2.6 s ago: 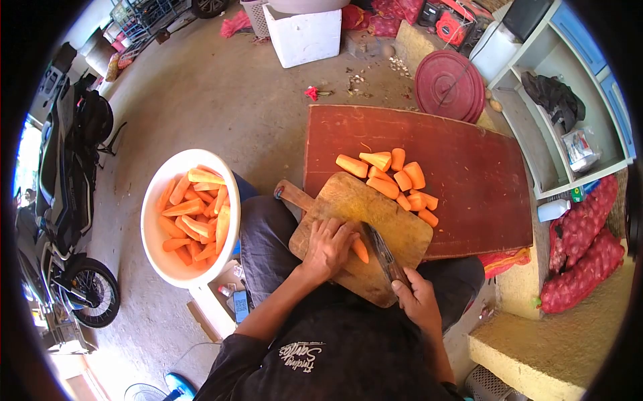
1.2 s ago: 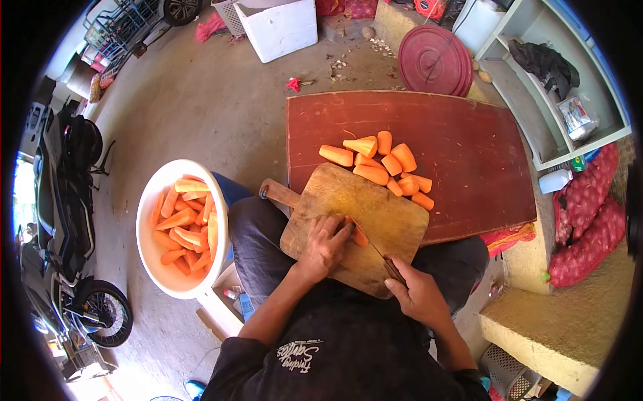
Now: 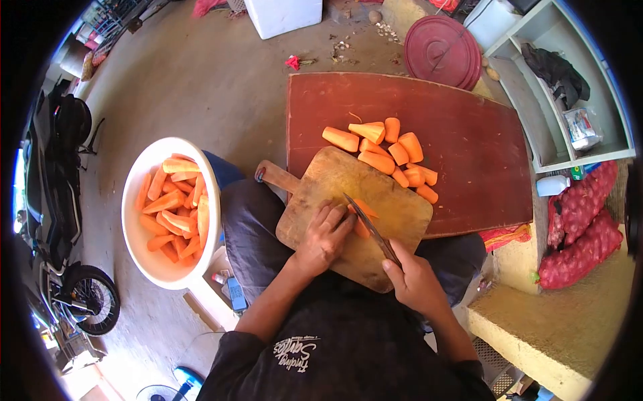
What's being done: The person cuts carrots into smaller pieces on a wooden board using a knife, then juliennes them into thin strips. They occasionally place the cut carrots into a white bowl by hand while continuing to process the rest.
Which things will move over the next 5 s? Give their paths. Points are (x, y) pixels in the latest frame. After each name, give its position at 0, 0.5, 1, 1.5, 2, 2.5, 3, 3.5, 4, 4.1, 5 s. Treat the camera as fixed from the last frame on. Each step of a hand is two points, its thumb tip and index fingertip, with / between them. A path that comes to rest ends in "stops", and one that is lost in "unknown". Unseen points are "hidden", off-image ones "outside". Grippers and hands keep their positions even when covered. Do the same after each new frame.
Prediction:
kitchen knife with wooden handle: (375, 234) (372, 230) (380, 240) (378, 239) (377, 246) (375, 252) (365, 233) (365, 234) (357, 228) (364, 238) (367, 239)
orange carrot piece: (360, 226) (359, 226) (358, 223) (346, 221) (351, 224) stops
left hand: (341, 237)/(354, 213) (341, 238)/(353, 214) (345, 224)/(352, 205) (342, 223)/(340, 203) (344, 225)/(342, 214) (344, 225)/(345, 214) (339, 227)/(346, 214) (335, 224)/(343, 215) (333, 227)/(345, 213) stops
right hand: (386, 264)/(387, 239) (384, 257)/(384, 233) (390, 265)/(390, 249) (391, 262)/(384, 247) (387, 267)/(385, 248) (386, 282)/(387, 257) (374, 260)/(377, 238) (376, 258)/(375, 237) (367, 253)/(367, 230) (375, 267)/(376, 244) (377, 265)/(375, 242)

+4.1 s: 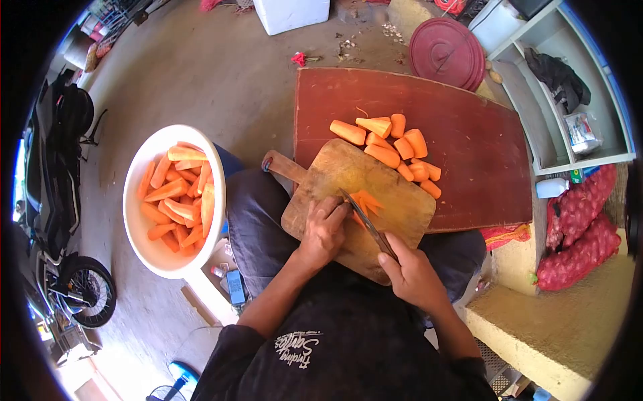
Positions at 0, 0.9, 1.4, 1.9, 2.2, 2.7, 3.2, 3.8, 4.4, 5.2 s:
kitchen knife with wooden handle: (371, 228) (373, 228) (371, 229) (365, 223) (361, 215) (362, 219) (363, 219) (365, 221) (350, 204) (401, 235)
left hand: (337, 220)/(350, 206) (337, 222)/(350, 205) (337, 226)/(348, 205) (340, 225)/(348, 206) (338, 224)/(346, 205) (338, 225)/(345, 207) (341, 225)/(344, 205) (336, 224)/(344, 207) (338, 222)/(344, 211) (352, 224)/(364, 198)
right hand: (381, 257)/(382, 234) (383, 254)/(381, 232) (380, 257)/(380, 237) (376, 249)/(375, 230) (374, 243)/(375, 221) (375, 247)/(374, 227) (374, 244)/(372, 223) (379, 249)/(376, 232) (364, 229)/(361, 213) (407, 266)/(409, 248)

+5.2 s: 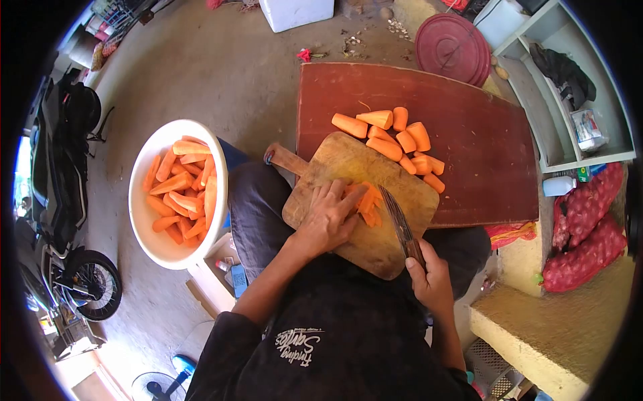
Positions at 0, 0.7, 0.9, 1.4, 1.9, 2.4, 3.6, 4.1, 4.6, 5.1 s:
kitchen knife with wooden handle: (402, 229) (392, 238) (383, 245) (393, 233) (398, 221) (394, 223) (376, 224) (365, 215) (370, 218) (359, 206)
left hand: (353, 216)/(365, 190) (348, 212)/(348, 187) (342, 211)/(345, 187) (360, 206)/(360, 181) (363, 212)/(353, 183) (355, 212)/(352, 194) (345, 223)/(354, 205) stops
right hand: (408, 260)/(410, 241) (400, 274)/(402, 252) (395, 278)/(396, 256) (403, 265)/(404, 243) (408, 252)/(408, 232) (409, 249)/(409, 231) (385, 256)/(388, 235) (375, 244)/(376, 224) (381, 243)/(382, 223) (367, 233)/(369, 213)

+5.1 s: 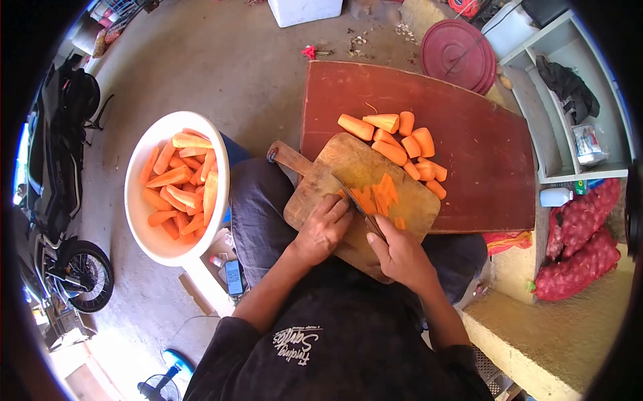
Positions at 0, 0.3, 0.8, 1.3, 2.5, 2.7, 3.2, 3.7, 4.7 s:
kitchen knife with wooden handle: (363, 210) (358, 209) (363, 218) (363, 218) (409, 220) (408, 231) (382, 224) (387, 226) (385, 229)
left hand: (345, 228)/(354, 209) (345, 228)/(351, 207) (343, 226)/(349, 207) (342, 226)/(346, 207) (352, 213)/(355, 206) (362, 215)/(366, 204) (361, 222)/(369, 209) (359, 223)/(368, 210) (357, 223)/(363, 210)
right hand: (370, 237)/(372, 217) (366, 237)/(369, 221) (369, 243)/(371, 226) (371, 244)/(374, 223) (418, 248)/(413, 238) (417, 258)/(413, 248) (385, 255)/(391, 236) (389, 251)/(393, 233) (390, 258)/(397, 243)

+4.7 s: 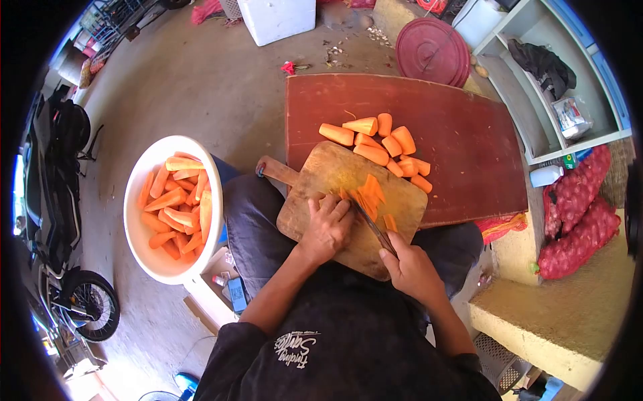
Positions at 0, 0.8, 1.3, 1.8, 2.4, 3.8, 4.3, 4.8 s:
kitchen knife with wooden handle: (374, 227) (364, 213) (385, 215) (401, 218) (392, 219) (386, 216) (384, 203) (381, 201)
left hand: (347, 225)/(351, 212) (348, 227)/(354, 211) (346, 222)/(352, 208) (366, 209)/(368, 192) (365, 215)/(370, 203) (363, 226)/(372, 204) stops
right hand: (382, 253)/(387, 239) (375, 237)/(375, 223) (396, 237)/(393, 226) (408, 243)/(407, 229) (400, 246)/(401, 232) (391, 243)/(393, 226) (390, 229)/(392, 215) (388, 224)/(388, 208)

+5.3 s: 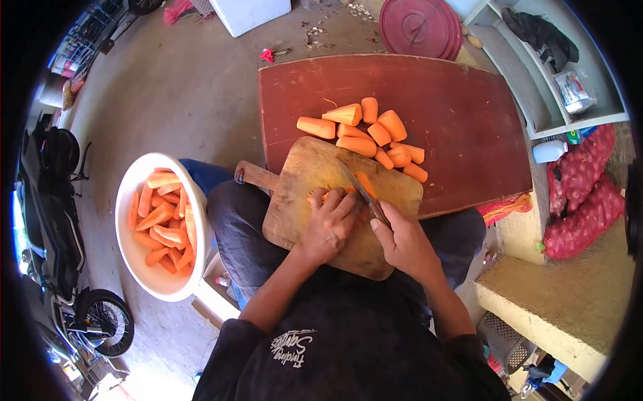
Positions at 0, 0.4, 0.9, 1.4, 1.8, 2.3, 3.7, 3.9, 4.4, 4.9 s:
kitchen knife with wooden handle: (366, 196) (368, 204) (363, 196) (376, 217) (366, 202) (362, 202) (357, 195) (358, 193) (401, 193) (410, 241)
left hand: (354, 223)/(360, 204) (353, 221)/(359, 202) (351, 222)/(357, 200) (349, 223)/(354, 200) (348, 222)/(355, 201) (350, 222)/(355, 202) (349, 219)/(354, 201) (348, 221)/(353, 203) (348, 220)/(356, 206) (371, 235)/(381, 218)
right hand: (374, 224)/(376, 204) (380, 232)/(379, 214) (373, 222)/(374, 205) (387, 249)/(390, 233) (377, 228)/(378, 215) (370, 229)/(373, 211) (369, 223)/(369, 208) (364, 217)/(365, 202) (414, 216)/(404, 208) (418, 266)/(417, 251)

